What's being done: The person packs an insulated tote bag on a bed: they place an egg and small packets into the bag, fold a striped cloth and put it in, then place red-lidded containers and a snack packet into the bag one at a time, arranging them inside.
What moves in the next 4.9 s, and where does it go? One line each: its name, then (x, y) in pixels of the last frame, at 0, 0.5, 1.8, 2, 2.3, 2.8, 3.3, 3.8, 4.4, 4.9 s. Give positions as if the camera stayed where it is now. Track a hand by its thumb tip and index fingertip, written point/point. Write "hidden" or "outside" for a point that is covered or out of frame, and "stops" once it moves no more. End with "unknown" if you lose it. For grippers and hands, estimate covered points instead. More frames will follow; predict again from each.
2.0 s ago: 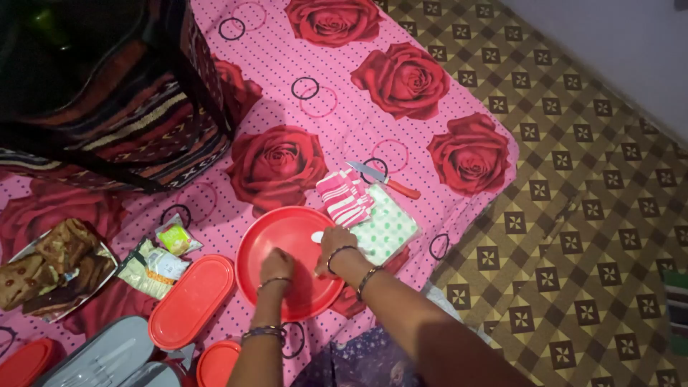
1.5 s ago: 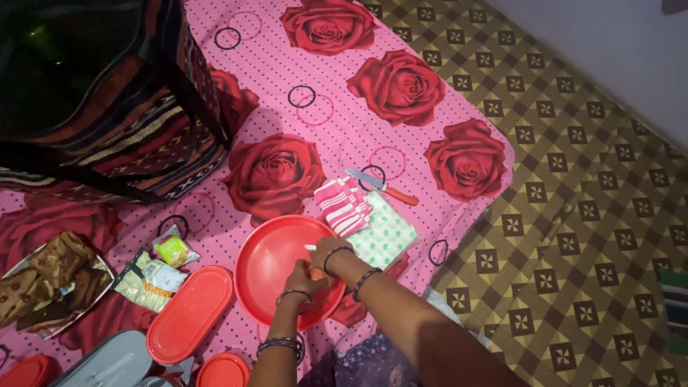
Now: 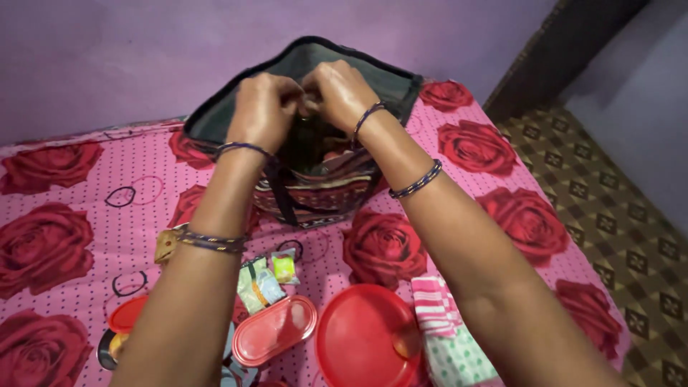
white plastic spoon: (313, 145) (301, 129) (322, 161) (322, 161) (322, 161) hidden hidden hidden hidden hidden
red-handled knife: (471, 303) (471, 303) (471, 303) (471, 303) (471, 303) (471, 303) (471, 303) (450, 288) (447, 290) (455, 279)
left hand: (290, 97)/(300, 88) (293, 114)/(285, 101) (310, 124)/(311, 117) (319, 113)/(317, 102) (368, 85)/(362, 69) (500, 181)/(497, 176) (497, 285)/(495, 285) (483, 316)/(491, 289) (475, 316)/(480, 298) (476, 311)/(486, 291)
right hand: (315, 103)/(304, 97) (301, 122)/(307, 109) (331, 149)/(326, 138) (328, 130)/(329, 119) (368, 91)/(374, 94) (497, 189)/(500, 179) (493, 287)/(495, 285) (496, 312)/(496, 310) (489, 317)/(492, 312) (491, 305)/(490, 306)

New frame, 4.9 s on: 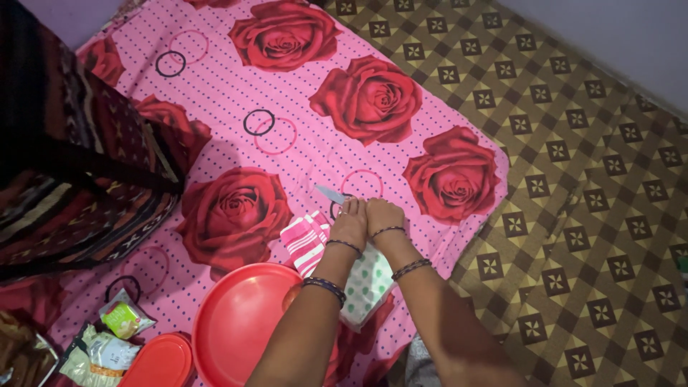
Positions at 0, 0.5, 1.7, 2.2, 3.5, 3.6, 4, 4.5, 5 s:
red-handled knife: (337, 197) (337, 176) hidden hidden (186, 286) (176, 289) (43, 306) outside outside
left hand: (360, 225)/(360, 199) (349, 218)/(358, 195) (306, 285)/(314, 269) (270, 294)/(270, 277) outside outside outside unknown
right hand: (370, 210)/(372, 210) (362, 200)/(365, 204) (317, 275)/(328, 263) (282, 301)/(288, 276) outside outside outside unknown

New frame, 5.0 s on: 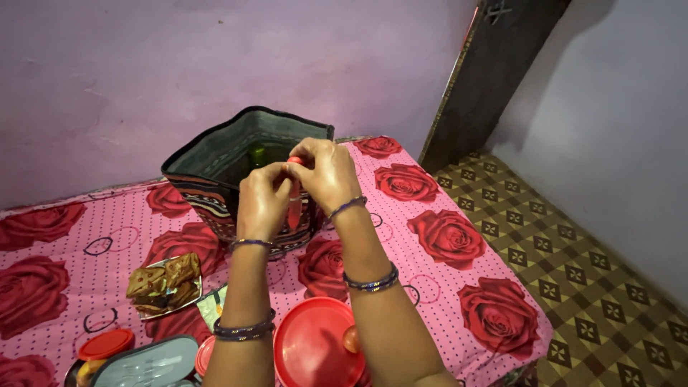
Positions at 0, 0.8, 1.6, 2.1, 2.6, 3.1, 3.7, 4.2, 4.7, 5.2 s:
red-handled knife: (295, 198) (271, 154) (249, 119) (248, 121) (253, 128) (255, 133) (260, 141) (267, 142) (269, 148) (269, 152)
left hand: (288, 176)/(291, 165) (263, 127)/(262, 112) (239, 92)/(240, 84) (239, 94)/(239, 84) (246, 104)/(244, 94) (248, 109)/(246, 103) (254, 120)/(253, 111) (261, 122)/(261, 115) (264, 129)/(264, 120) (264, 136)/(265, 126)
right hand: (287, 163)/(295, 157) (264, 113)/(268, 105) (242, 81)/(244, 75) (241, 84)/(244, 78) (246, 95)/(248, 89) (249, 102)/(251, 96) (256, 113)/(258, 108) (264, 116)/(265, 111) (267, 122)/(268, 118) (267, 128)/(268, 124)

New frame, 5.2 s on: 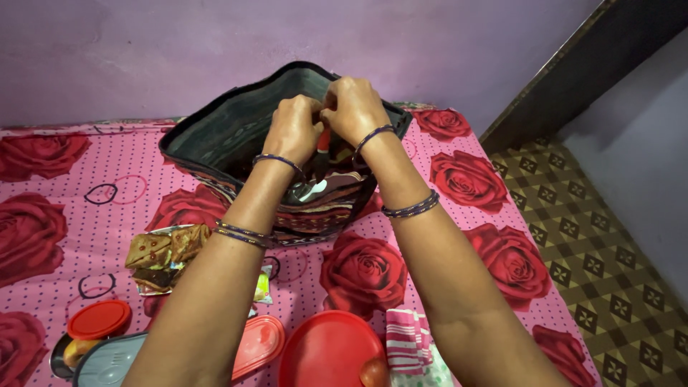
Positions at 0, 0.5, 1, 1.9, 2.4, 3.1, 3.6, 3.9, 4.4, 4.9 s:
red-handled knife: (323, 151) (329, 154) (337, 156) (348, 156) (351, 154) hidden hidden hidden hidden hidden
left hand: (320, 126)/(324, 110) (323, 126)/(330, 111) (333, 131)/(336, 118) (341, 129)/(348, 114) (346, 125)/(350, 114) (340, 135)/(344, 122) (333, 175)/(333, 165) (328, 229)/(331, 220) (329, 319)/(326, 308) (334, 345)/(339, 344)
right hand: (327, 112)/(329, 106) (333, 116)/(335, 109) (342, 120)/(344, 113) (352, 119)/(354, 112) (357, 116)/(358, 110) (351, 124)/(353, 116) (345, 166)/(344, 158) (341, 223)/(342, 212) (338, 307)/(338, 295) (351, 340)/(350, 338)

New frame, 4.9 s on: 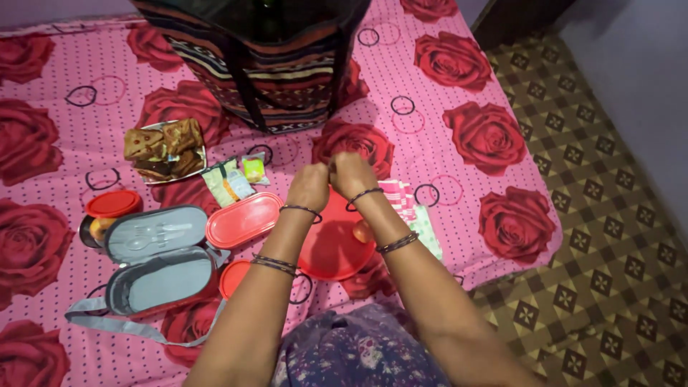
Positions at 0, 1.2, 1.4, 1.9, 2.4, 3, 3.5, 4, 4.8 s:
pink and white striped cloth: (397, 199) (396, 197) (396, 196) (393, 194) (379, 159) (350, 103) (337, 104) (347, 93) (318, 84)
left hand: (321, 180)/(325, 180) (383, 214)/(383, 209) (391, 209)/(385, 202) (388, 214)/(378, 208) (383, 149)/(385, 121) (335, 73)/(357, 64) (289, 66)/(297, 54) (357, 79)/(362, 79) (311, 16)/(331, 29)
right hand: (335, 173)/(334, 173) (392, 212)/(423, 202) (387, 209)/(421, 203) (388, 195)/(406, 197) (383, 131)/(397, 113) (400, 80)/(397, 74) (399, 96)/(386, 68) (372, 88)/(368, 42) (388, 101)/(385, 88)

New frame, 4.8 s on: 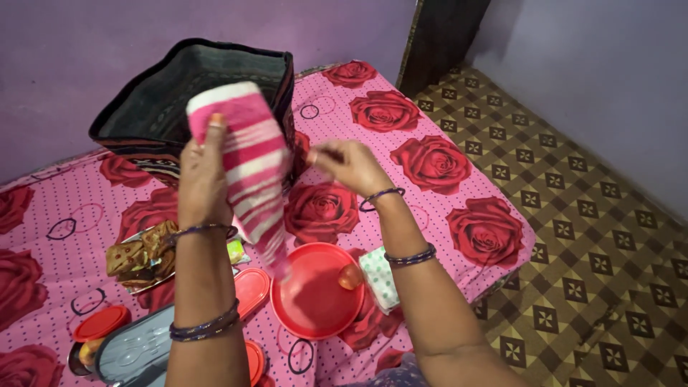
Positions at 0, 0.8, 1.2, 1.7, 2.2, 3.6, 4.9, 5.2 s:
pink and white striped cloth: (245, 167) (276, 161) (288, 145) (289, 167) (237, 203) (259, 149) (243, 157) (247, 158)
left hand: (216, 119)/(237, 123) (222, 126)/(230, 113) (190, 161)/(188, 142) (226, 186)/(250, 204) (207, 167)/(246, 162) (175, 152)/(176, 136) (136, 143)/(145, 142) (158, 121)/(176, 147)
right hand: (310, 164)/(307, 153) (313, 86)/(319, 86) (339, 50)/(345, 50) (267, 104)/(272, 97) (246, 148)/(238, 138) (329, 75)/(319, 80) (330, 90)/(333, 87) (299, 94)/(309, 94)

